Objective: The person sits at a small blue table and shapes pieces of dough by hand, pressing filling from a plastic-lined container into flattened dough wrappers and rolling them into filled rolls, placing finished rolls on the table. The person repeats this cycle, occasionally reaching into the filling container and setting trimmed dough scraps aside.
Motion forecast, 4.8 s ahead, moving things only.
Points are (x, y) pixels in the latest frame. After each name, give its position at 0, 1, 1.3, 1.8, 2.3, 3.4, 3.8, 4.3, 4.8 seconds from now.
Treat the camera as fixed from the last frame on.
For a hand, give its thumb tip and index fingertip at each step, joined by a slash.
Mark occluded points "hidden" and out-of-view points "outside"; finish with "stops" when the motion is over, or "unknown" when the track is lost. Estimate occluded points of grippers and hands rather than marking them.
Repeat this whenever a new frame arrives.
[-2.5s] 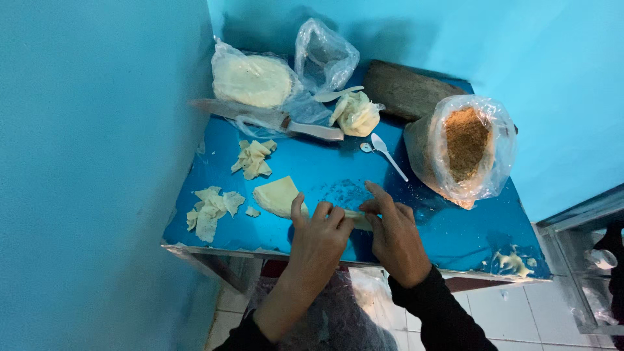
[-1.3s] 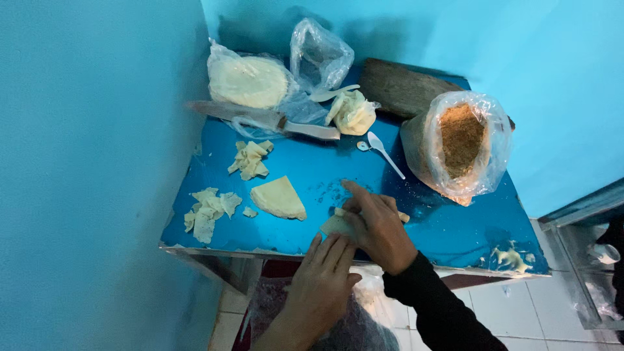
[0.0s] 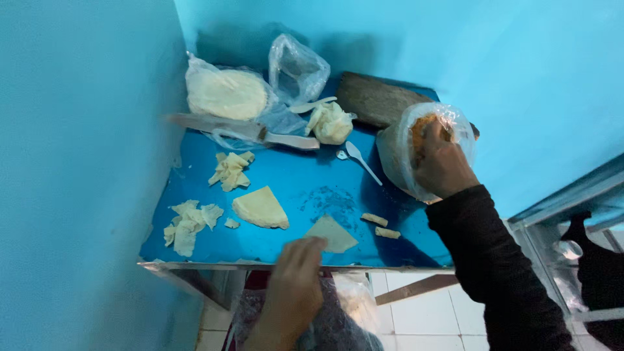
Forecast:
thin dough wrapper for a roll: (331, 235) (329, 233) (332, 233) (329, 231) (326, 230) (329, 224) (328, 222) (324, 209) (370, 198)
left hand: (312, 268)/(322, 243) (311, 234)/(305, 233) (313, 235)/(310, 229) (312, 247)/(325, 237) (317, 229)/(319, 230) (314, 228)/(316, 221) (316, 244)/(315, 232) (282, 214)/(264, 191) (266, 232)/(271, 215)
right hand: (416, 158)/(433, 120) (346, 236)/(339, 205) (360, 239)/(352, 208) (351, 239)/(344, 203) (331, 232)/(327, 179) (342, 227)/(332, 189) (348, 239)/(335, 205) (335, 220)/(333, 179) (388, 224)/(384, 188)

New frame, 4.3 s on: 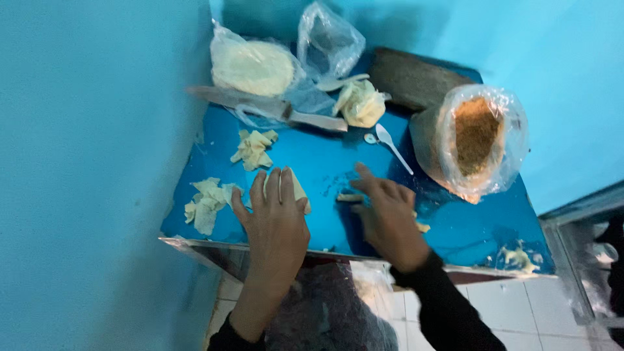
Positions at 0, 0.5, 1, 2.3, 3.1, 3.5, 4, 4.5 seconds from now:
thin dough wrapper for a roll: (350, 198) (402, 190) stops
thin dough wrapper for a roll: hidden hidden (282, 187) (334, 210) (345, 216) (367, 223) (357, 219) (363, 227)
thin dough wrapper for a roll: hidden hidden hidden hidden hidden (332, 223) (284, 189) (288, 189)
left hand: (303, 199)/(287, 175) (286, 217)/(292, 200) (272, 211)/(270, 195) (329, 219)/(335, 216) (335, 227)/(339, 219) (318, 213)/(319, 218) (298, 204)/(294, 183) (351, 254)/(347, 234)
right hand: (359, 209)/(360, 166) (416, 217)/(416, 179) (302, 187)/(306, 158) (344, 231)/(365, 193) (345, 240)/(370, 201) (385, 222)/(391, 194) (367, 232)/(374, 190) (390, 229)/(370, 205)

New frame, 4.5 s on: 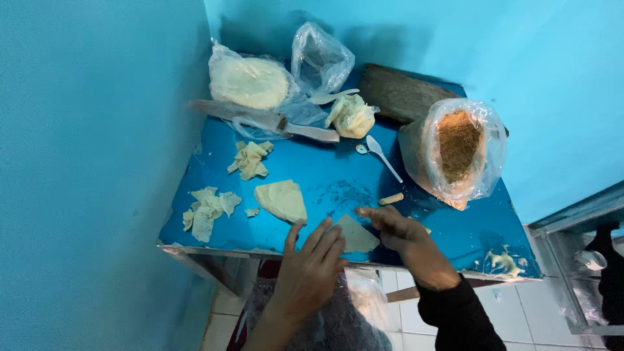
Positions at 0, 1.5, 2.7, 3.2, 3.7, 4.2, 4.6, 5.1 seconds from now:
left hand: (344, 262)/(340, 243) (348, 265)/(344, 242) (339, 266)/(338, 244) (337, 244)/(324, 237) (333, 240)/(326, 239) (338, 238)/(333, 237) (341, 250)/(350, 237) (338, 236)/(343, 232)
right hand: (381, 238)/(362, 215) (376, 229)/(348, 217) (442, 162)/(444, 134) (449, 143)/(455, 124) (365, 240)/(355, 222) (386, 240)/(379, 209) (376, 241)/(372, 205) (360, 238)/(352, 197)

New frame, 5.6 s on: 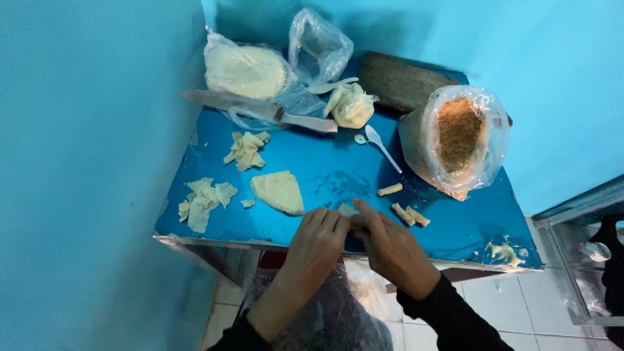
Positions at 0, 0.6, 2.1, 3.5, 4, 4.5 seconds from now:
thin dough wrapper for a roll: (349, 215) (346, 214) (407, 200) stops
thin dough wrapper for a roll: (278, 191) (278, 191) (294, 192) (324, 214) (289, 207) (292, 215)
thin dough wrapper for a roll: hidden hidden hidden (385, 209) (360, 228) (360, 228)
left hand: (338, 236)/(342, 227) (341, 225)/(339, 217) (289, 184)/(286, 183) (300, 200)/(303, 196) (335, 237)/(344, 221) (342, 261)/(346, 245)
right hand: (358, 233)/(356, 202) (356, 224)/(354, 193) (326, 217)/(339, 176) (407, 197)/(421, 176) (396, 234)/(413, 195) (516, 295)/(503, 256)

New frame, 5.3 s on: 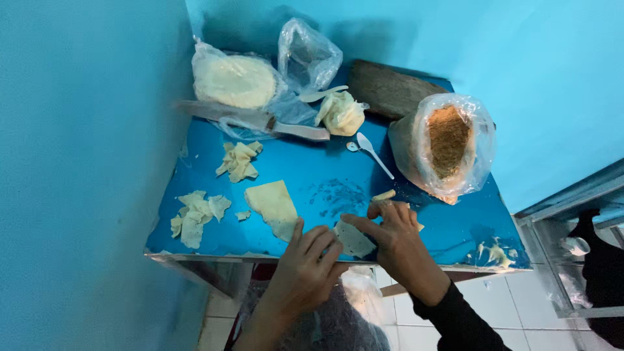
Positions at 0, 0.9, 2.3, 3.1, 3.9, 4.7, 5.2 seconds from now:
thin dough wrapper for a roll: (353, 239) (348, 237) (337, 241) (351, 241) (350, 238) stops
left hand: (344, 269)/(337, 249) (343, 266)/(331, 250) (329, 244)/(321, 240) (328, 251)/(333, 238) (334, 261)/(344, 244) (332, 253)/(338, 246) (333, 249)/(341, 239)
right hand: (373, 233)/(344, 217) (378, 242)/(354, 228) (347, 242)/(349, 213) (376, 247)/(372, 208) (368, 243)/(367, 204) (367, 244)/(372, 213) (355, 261)/(356, 216)

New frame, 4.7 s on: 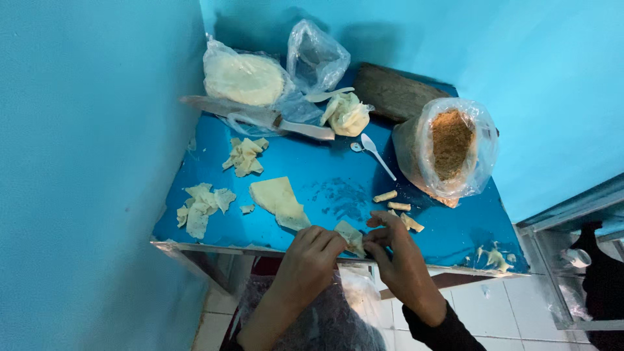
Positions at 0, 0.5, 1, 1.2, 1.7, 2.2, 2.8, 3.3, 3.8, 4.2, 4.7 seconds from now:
thin dough wrapper for a roll: (292, 217) (292, 217) (292, 217) (292, 217) (292, 217) (292, 217) (303, 228) (344, 217) (346, 234) stops
thin dough wrapper for a roll: (351, 240) (348, 237) (344, 234) (345, 236) (343, 230) (343, 227) (381, 200) hidden hidden hidden (389, 209)
left hand: (333, 254)/(339, 246) (334, 250)/(342, 239) (335, 247)/(338, 243) (337, 237)/(340, 235) (331, 239)/(334, 235) (328, 251)/(329, 234) (299, 207)/(294, 210) (335, 214)/(330, 204) (335, 260)/(335, 239) (335, 271)/(341, 253) (329, 271)/(342, 252)
right hand: (368, 246)/(373, 216) (356, 262)/(358, 218) (358, 244)/(353, 209) (354, 242)/(352, 208) (356, 243)/(351, 214) (365, 244)/(351, 211) (382, 211)/(384, 179) (355, 219)/(371, 185) (388, 231)/(370, 206) (364, 236)/(330, 222) (375, 240)/(350, 221)

